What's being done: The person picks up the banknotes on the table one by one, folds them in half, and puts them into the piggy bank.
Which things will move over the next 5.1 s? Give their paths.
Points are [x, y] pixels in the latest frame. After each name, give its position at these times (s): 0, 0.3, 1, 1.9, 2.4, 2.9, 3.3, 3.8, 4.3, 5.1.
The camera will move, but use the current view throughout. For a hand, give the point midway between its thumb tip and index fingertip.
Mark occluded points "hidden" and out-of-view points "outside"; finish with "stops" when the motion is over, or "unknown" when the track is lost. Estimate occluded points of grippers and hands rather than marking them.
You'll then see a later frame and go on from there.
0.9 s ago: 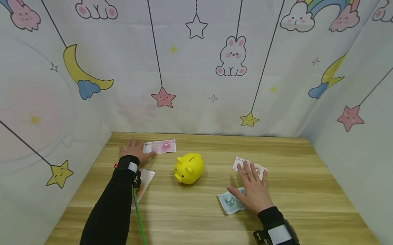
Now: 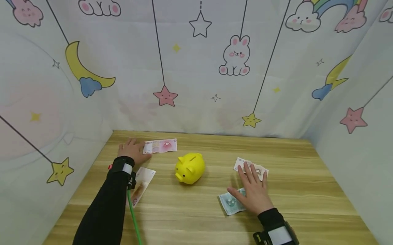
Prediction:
pink banknote: [160, 146] [160, 146] [160, 148] [160, 147] [160, 149] [157, 143] [157, 146] [159, 140] [186, 138] [220, 140]
left hand: [146, 148] [146, 150] [144, 153] [144, 154] [144, 155] [143, 151] [141, 146] [146, 138] [171, 132] [201, 132]

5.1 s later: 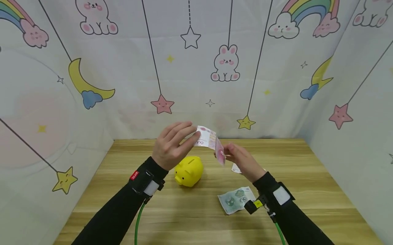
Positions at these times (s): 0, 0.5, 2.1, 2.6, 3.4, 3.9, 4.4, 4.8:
pink banknote: [213, 142] [214, 150] [206, 150] [206, 151] [210, 145] [208, 144] [205, 143] [204, 140]
left hand: [193, 135] [187, 140] [179, 144] [182, 149] [195, 148] [203, 147] stops
right hand: [220, 147] [224, 149] [218, 145] [218, 145] [213, 142] [209, 141] stops

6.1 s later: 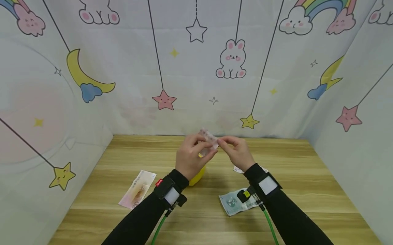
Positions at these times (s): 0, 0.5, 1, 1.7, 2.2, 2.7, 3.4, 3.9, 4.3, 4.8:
pink banknote: [208, 140] [208, 148] [207, 154] [206, 155] [206, 157] [206, 157] [209, 156] stops
left hand: [209, 147] [196, 137] [196, 146] [196, 148] [195, 147] [194, 150] [195, 154] [195, 156] [195, 157] [199, 158]
right hand: [215, 141] [216, 145] [215, 148] [214, 149] [213, 151] [212, 151] [215, 149] stops

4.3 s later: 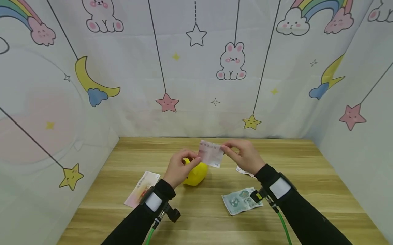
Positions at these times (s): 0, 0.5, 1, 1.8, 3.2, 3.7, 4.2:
left hand: [197, 157] [201, 158] [198, 157] [201, 159] [206, 154] [204, 155] [204, 157]
right hand: [218, 148] [218, 149] [217, 149] [216, 148] [210, 151] [210, 151] [214, 149]

